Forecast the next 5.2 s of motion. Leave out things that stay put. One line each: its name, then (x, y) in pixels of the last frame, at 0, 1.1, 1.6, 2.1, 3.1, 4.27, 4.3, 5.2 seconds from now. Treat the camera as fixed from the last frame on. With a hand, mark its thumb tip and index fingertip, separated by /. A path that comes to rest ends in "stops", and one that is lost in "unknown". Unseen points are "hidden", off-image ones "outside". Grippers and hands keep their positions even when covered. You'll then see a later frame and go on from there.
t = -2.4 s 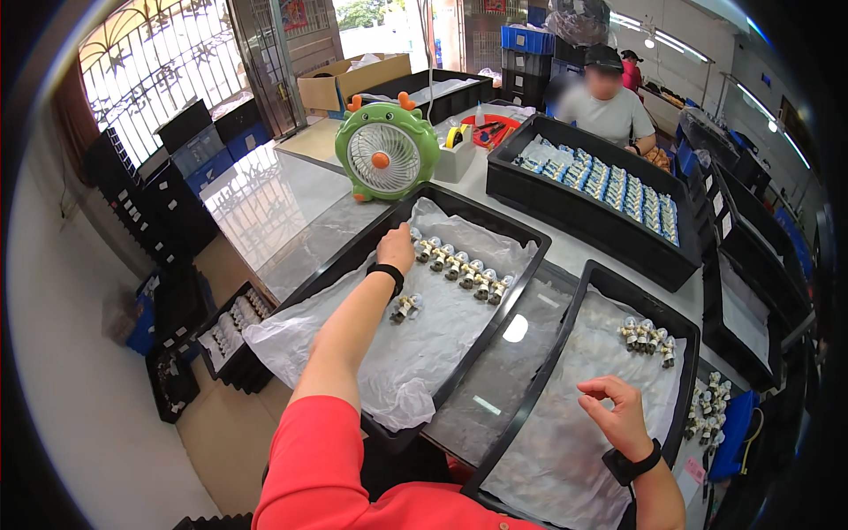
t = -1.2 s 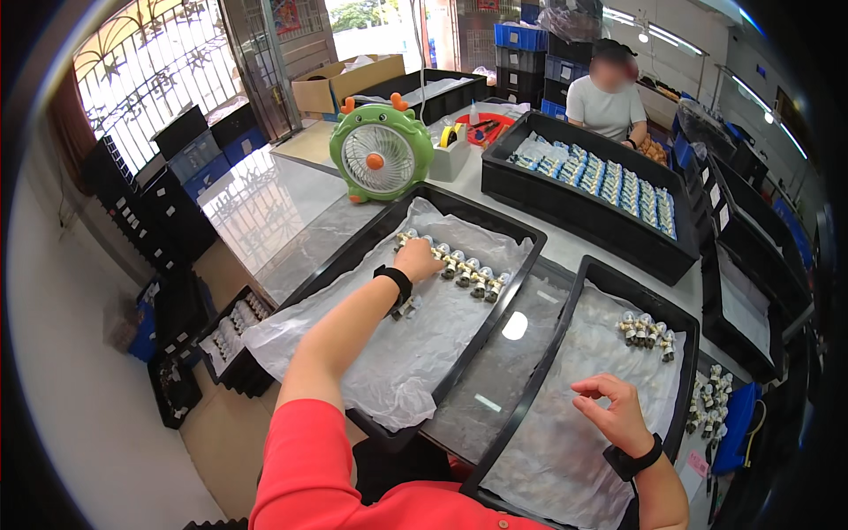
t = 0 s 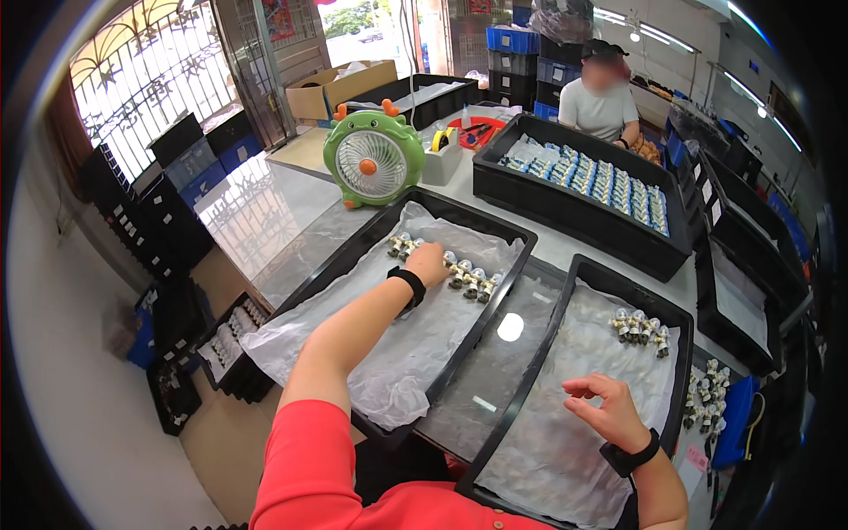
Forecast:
small white-haired figurine: hidden hidden hidden (429, 275) hidden (526, 374) (526, 375) (555, 392)
left hand: (446, 270)/(435, 259) (471, 290)/(470, 269) (462, 288)/(476, 268) (455, 294)/(460, 274) (404, 314)/(410, 292) (540, 384)/(547, 358) (539, 391)/(547, 365) (571, 415)/(573, 363)
right hand: (571, 403)/(569, 387) (570, 404)/(568, 387) (570, 406)/(568, 388) (568, 407)/(567, 390) (562, 409)/(560, 392) (550, 412)/(547, 398) (549, 412)/(546, 398) (545, 429)/(568, 373)

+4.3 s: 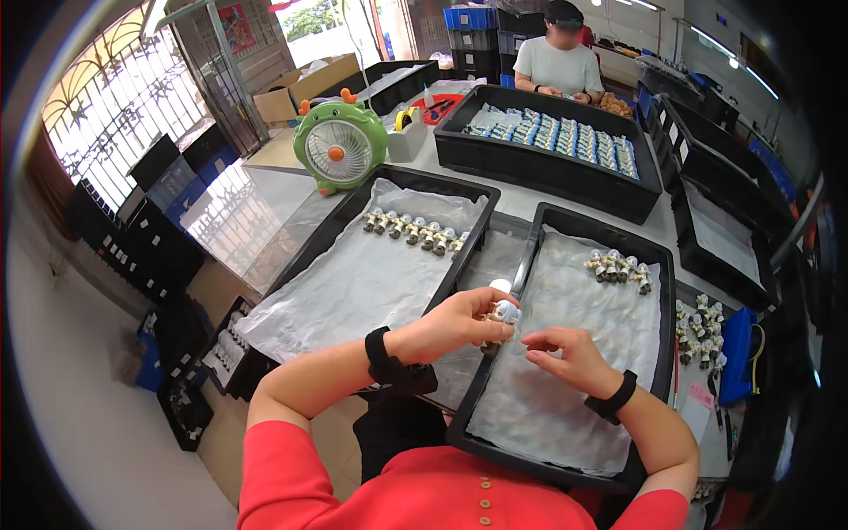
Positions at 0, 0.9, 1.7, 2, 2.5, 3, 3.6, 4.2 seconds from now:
small white-haired figurine: (501, 319) (531, 335) (541, 335) (531, 333) (383, 364) (407, 242) (428, 256) (431, 297)
white tissue paper sheet: (374, 281) (374, 281) (345, 299) (336, 297) (357, 231) (348, 204) (350, 221) (362, 245)
left hand: (511, 328)/(518, 305) (550, 352)/(546, 302) (268, 333)/(253, 308) (272, 280)/(283, 263) (326, 155)/(345, 143) (361, 172)/(355, 131) (355, 289)/(346, 224) (374, 307)/(376, 274)
right hand: (532, 356)/(527, 343) (528, 371)/(537, 309) (539, 364)/(544, 312) (530, 362)/(532, 307) (400, 399)/(377, 337) (404, 270)/(415, 222) (427, 284)/(433, 232) (437, 326)/(431, 282)

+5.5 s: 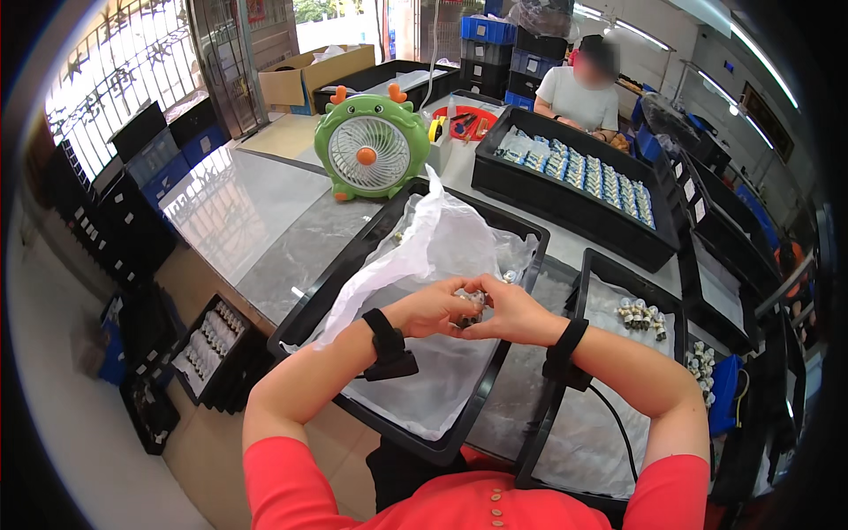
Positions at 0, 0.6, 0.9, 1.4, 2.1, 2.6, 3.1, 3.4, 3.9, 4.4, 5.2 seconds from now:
small white-haired figurine: (470, 305) hidden hidden hidden (490, 305) (484, 314) (485, 308) (463, 279) hidden hidden (496, 251)
white tissue paper sheet: (427, 249) (419, 280) (448, 242) (463, 237) (466, 243) (471, 226) (459, 233) (469, 230) (477, 232) (470, 240) (470, 240)
small white-haired figurine: (625, 311) (625, 311) (625, 311) (625, 311) (625, 311) (625, 311) (625, 311) (625, 311) (625, 311) (624, 311) (623, 329)
left hand: (473, 312)/(483, 288) (379, 285)/(400, 279) (410, 242)/(413, 214) (450, 231)/(446, 207) (495, 318)/(489, 298) (481, 267)/(475, 246) (485, 314)/(480, 296) (477, 283)/(473, 268) (476, 241)/(473, 225) (522, 257)/(523, 243) (610, 397)/(619, 367)
right hand: (464, 335)/(466, 292) (490, 267)/(477, 244) (523, 251)/(523, 227) (529, 261)/(533, 234) (531, 249)/(535, 232) (530, 249)/(535, 230) (527, 252)/(530, 234) (527, 258)/(531, 239) (530, 275)/(537, 249) (631, 311)/(629, 296) (612, 354)/(628, 306)

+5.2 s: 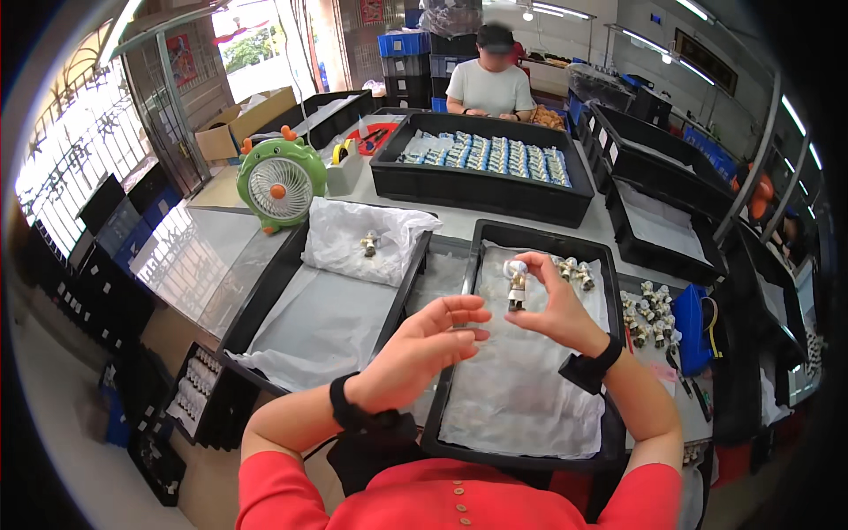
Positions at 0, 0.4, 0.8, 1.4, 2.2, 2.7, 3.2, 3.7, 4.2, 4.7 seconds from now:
small white-haired figurine: (517, 284) (512, 315) (497, 310) (494, 314) stops
left hand: (462, 341)/(479, 313) (502, 307)/(512, 301) (495, 311)/(505, 297) (486, 312)/(500, 297) (483, 310)/(496, 303) (490, 314)/(500, 308) stops
right hand: (514, 311)/(521, 261) (509, 340)/(517, 290) (498, 336)/(502, 288) (496, 348)/(501, 289) (498, 353)/(505, 293) (496, 350)/(504, 298) (490, 364)/(504, 294) (493, 362)/(507, 289) (493, 359)/(502, 293) (493, 355)/(500, 298)

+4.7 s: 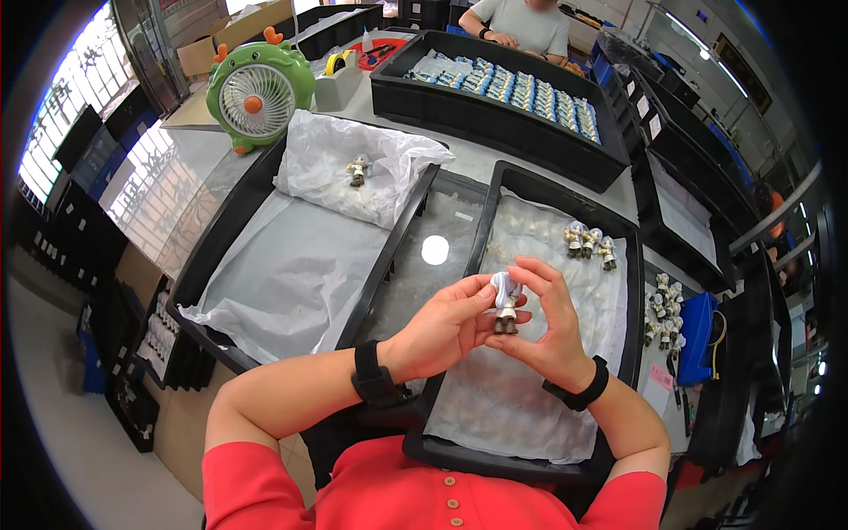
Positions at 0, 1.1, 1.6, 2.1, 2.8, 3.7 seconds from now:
small white-haired figurine: (505, 302) (507, 280) (508, 279) (507, 280) (507, 277) (398, 228)
left hand: (492, 285)/(515, 282) (491, 284)/(494, 255) (487, 276)/(494, 249) (488, 277)/(495, 251) (507, 277)/(510, 242) (394, 243)/(396, 226)
right hand: (493, 338)/(514, 271) (513, 316)/(525, 260) (513, 315)/(525, 263) (512, 316)/(522, 263) (517, 328)/(536, 269) (535, 295)/(535, 268)

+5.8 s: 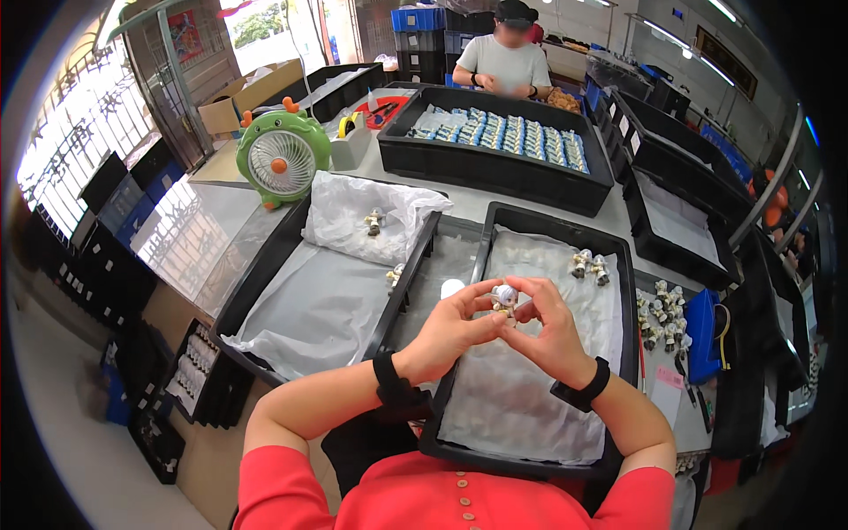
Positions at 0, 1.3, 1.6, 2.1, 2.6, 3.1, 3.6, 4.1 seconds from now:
small white-haired figurine: (505, 303) (497, 314) stops
left hand: (502, 316)/(504, 283) (496, 326)/(496, 288) (495, 326)/(495, 290) (483, 304)/(496, 292) (486, 306)/(498, 291) (485, 304)/(498, 291) (489, 318)/(498, 288) (489, 317)/(497, 288)
right hand: (499, 329)/(509, 279) (496, 352)/(502, 285) (495, 354)/(502, 287) (497, 352)/(503, 287) stops

